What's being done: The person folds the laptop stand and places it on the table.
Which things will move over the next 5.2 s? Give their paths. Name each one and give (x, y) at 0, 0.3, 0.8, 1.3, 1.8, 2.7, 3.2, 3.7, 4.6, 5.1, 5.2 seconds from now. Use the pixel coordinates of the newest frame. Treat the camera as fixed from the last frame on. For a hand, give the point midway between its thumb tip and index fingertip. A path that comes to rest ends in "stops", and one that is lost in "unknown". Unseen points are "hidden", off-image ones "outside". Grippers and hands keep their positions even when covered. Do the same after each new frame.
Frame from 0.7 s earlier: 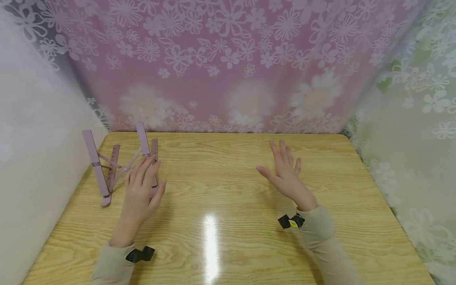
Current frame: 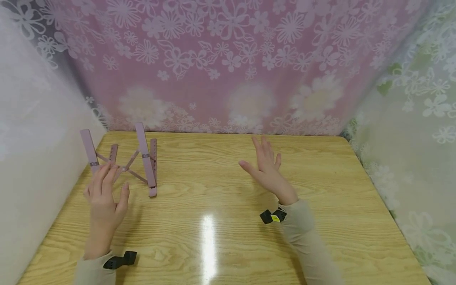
left hand: (128, 175) (106, 176) (88, 182) (84, 185) (100, 183) (111, 179) (114, 179) (113, 180) (114, 179) (105, 177) (105, 177)
right hand: (251, 148) (240, 145) (221, 144) (199, 152) (188, 163) (175, 172) (172, 175) (166, 180) (158, 178) (155, 175) (154, 175)

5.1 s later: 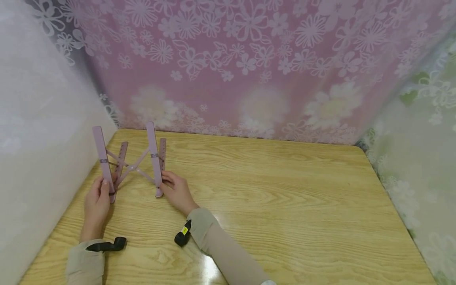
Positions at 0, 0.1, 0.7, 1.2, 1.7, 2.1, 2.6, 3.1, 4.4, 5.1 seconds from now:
purple folding laptop stand: (133, 167) (133, 167) (133, 168) (134, 168) (136, 169) (140, 169) (146, 171) (153, 171) (179, 173) (189, 173)
left hand: (115, 177) (114, 177) (114, 179) (114, 179) (117, 180) (122, 181) (128, 181) (135, 180) (161, 180) (173, 181)
right hand: (164, 177) (164, 177) (164, 179) (165, 180) (168, 181) (171, 182) (177, 183) (183, 185) (209, 190) (218, 191)

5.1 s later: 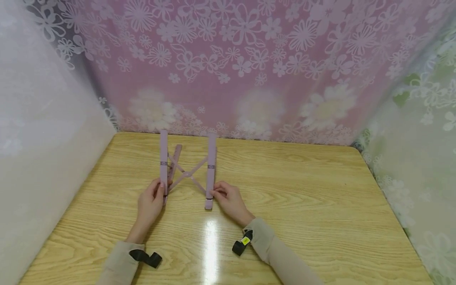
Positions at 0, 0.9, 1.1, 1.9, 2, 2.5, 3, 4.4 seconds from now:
purple folding laptop stand: (187, 174) (201, 173) (204, 173) (217, 171) (219, 171) (225, 171) (230, 172) (242, 171)
left hand: (171, 182) (186, 181) (190, 181) (203, 182) (203, 181) (209, 182) (214, 183) (225, 181)
right hand: (215, 191) (230, 190) (233, 190) (246, 188) (247, 188) (254, 188) (258, 187) (270, 182)

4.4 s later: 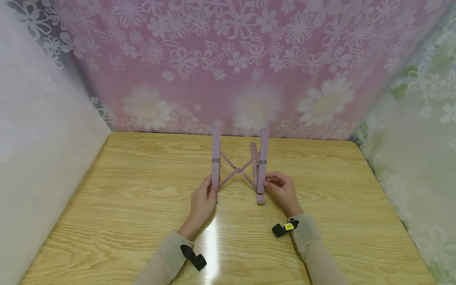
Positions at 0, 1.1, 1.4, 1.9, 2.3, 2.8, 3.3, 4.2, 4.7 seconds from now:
left hand: (222, 180) (214, 162) (217, 162) stops
right hand: (268, 180) (270, 164) (269, 164) (269, 165) (269, 165) (270, 165) (269, 165) stops

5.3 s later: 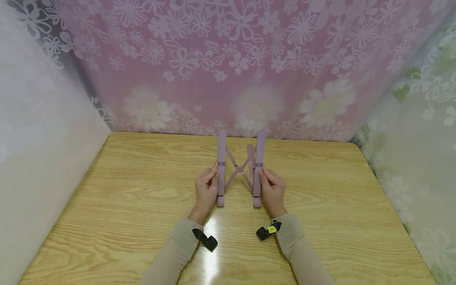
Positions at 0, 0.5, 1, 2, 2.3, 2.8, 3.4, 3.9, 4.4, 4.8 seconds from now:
left hand: (223, 167) (224, 167) (225, 167) (228, 167) (229, 167) (231, 167) (232, 167) (233, 167) stops
right hand: (266, 168) (265, 168) (265, 168) (264, 168) (262, 169) (260, 168) (259, 168) (257, 168) (254, 167) (252, 167)

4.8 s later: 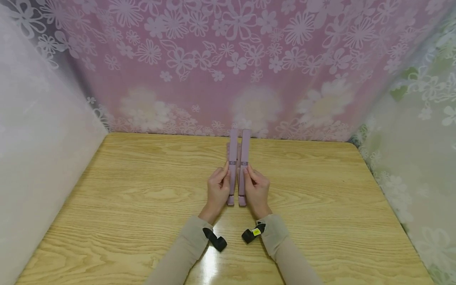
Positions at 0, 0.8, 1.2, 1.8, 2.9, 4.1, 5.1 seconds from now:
left hand: (234, 167) (236, 167) (235, 167) (235, 167) (238, 168) (247, 204) (248, 206)
right hand: (250, 167) (248, 168) (248, 168) (248, 168) (252, 167) (265, 147) (249, 133)

